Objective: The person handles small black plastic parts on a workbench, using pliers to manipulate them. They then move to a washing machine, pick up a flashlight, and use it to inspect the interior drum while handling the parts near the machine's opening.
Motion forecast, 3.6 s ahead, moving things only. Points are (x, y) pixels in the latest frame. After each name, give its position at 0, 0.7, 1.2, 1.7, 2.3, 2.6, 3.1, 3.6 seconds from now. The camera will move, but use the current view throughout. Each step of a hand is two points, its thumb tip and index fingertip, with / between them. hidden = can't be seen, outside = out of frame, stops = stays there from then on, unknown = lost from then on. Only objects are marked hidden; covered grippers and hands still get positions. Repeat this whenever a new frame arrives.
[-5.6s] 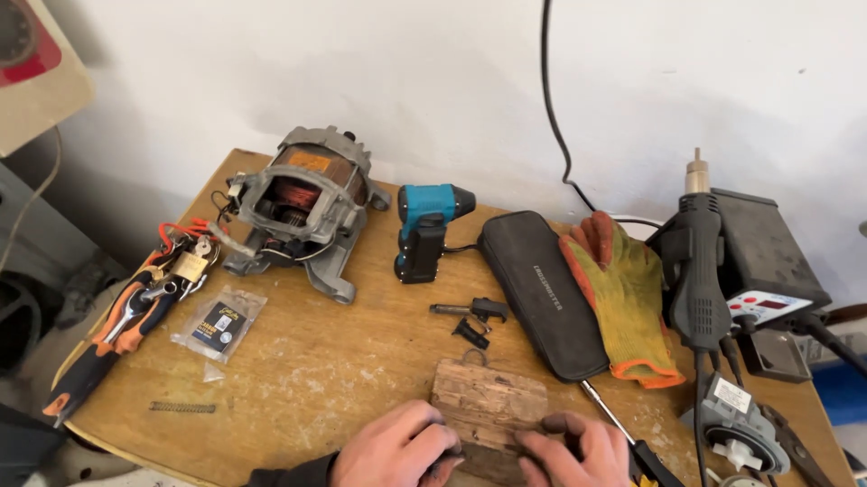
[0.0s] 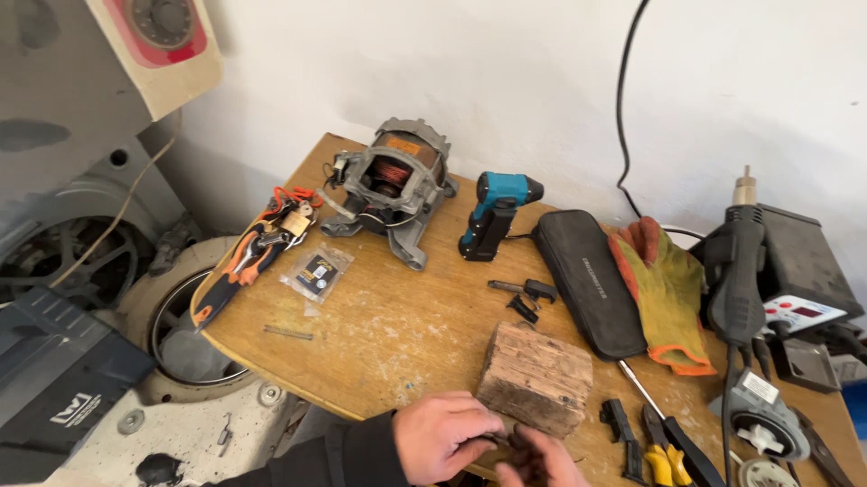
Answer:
small brass brush holder sleeve: (507, 440) (362, 451) (289, 456) (297, 445) (292, 433) (284, 437) (268, 459) (296, 433)
short dark carbon brush piece: hidden hidden (279, 471) (241, 463) (219, 479) (237, 443) (252, 434) (252, 434)
left hand: (486, 451)/(498, 432) (363, 473)/(370, 459) (265, 478)/(265, 467) (245, 467)/(244, 459) (236, 474)/(225, 479) (243, 447)/(235, 443) (276, 478)/(265, 452) outside

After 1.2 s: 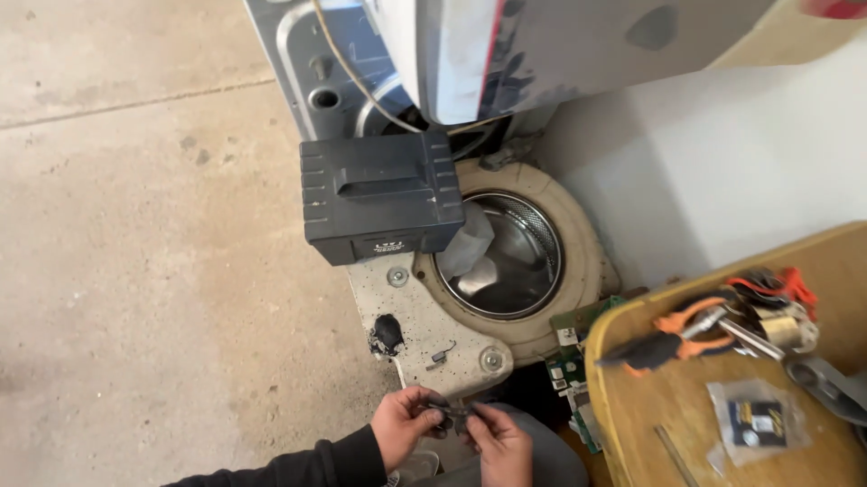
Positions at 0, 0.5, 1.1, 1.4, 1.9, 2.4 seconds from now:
small brass brush holder sleeve: (461, 413) (471, 409) (473, 393) (459, 385) (445, 398) (467, 388)
short dark carbon brush piece: (439, 409) (428, 384) (396, 368) (425, 354) (442, 360) (442, 360)
left hand: (438, 416)/(442, 406) (431, 392)/(433, 383) (409, 378)/(400, 372) (428, 362)/(425, 353) (442, 422)/(447, 391) (405, 403)/(402, 395)
right hand: (473, 422)/(473, 410) (482, 417)/(484, 404) (488, 401)/(484, 394) (473, 387)/(470, 388) (462, 403)/(456, 399) (456, 391)/(465, 388)

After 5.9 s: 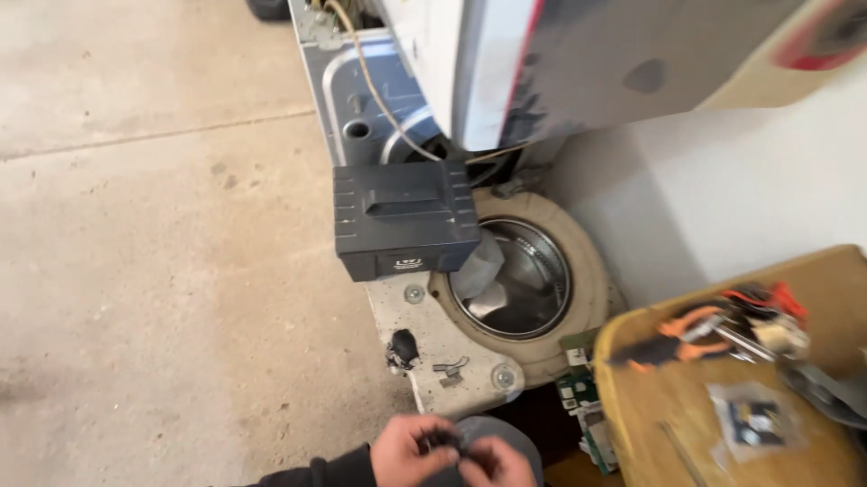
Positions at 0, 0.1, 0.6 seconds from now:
small black plastic housing: (436, 440) (412, 396) (400, 361)
long dark carbon brush stick: (469, 455) (464, 415) (501, 401)
left hand: (451, 455)/(457, 435) (428, 409)/(429, 384) (395, 370)/(392, 358)

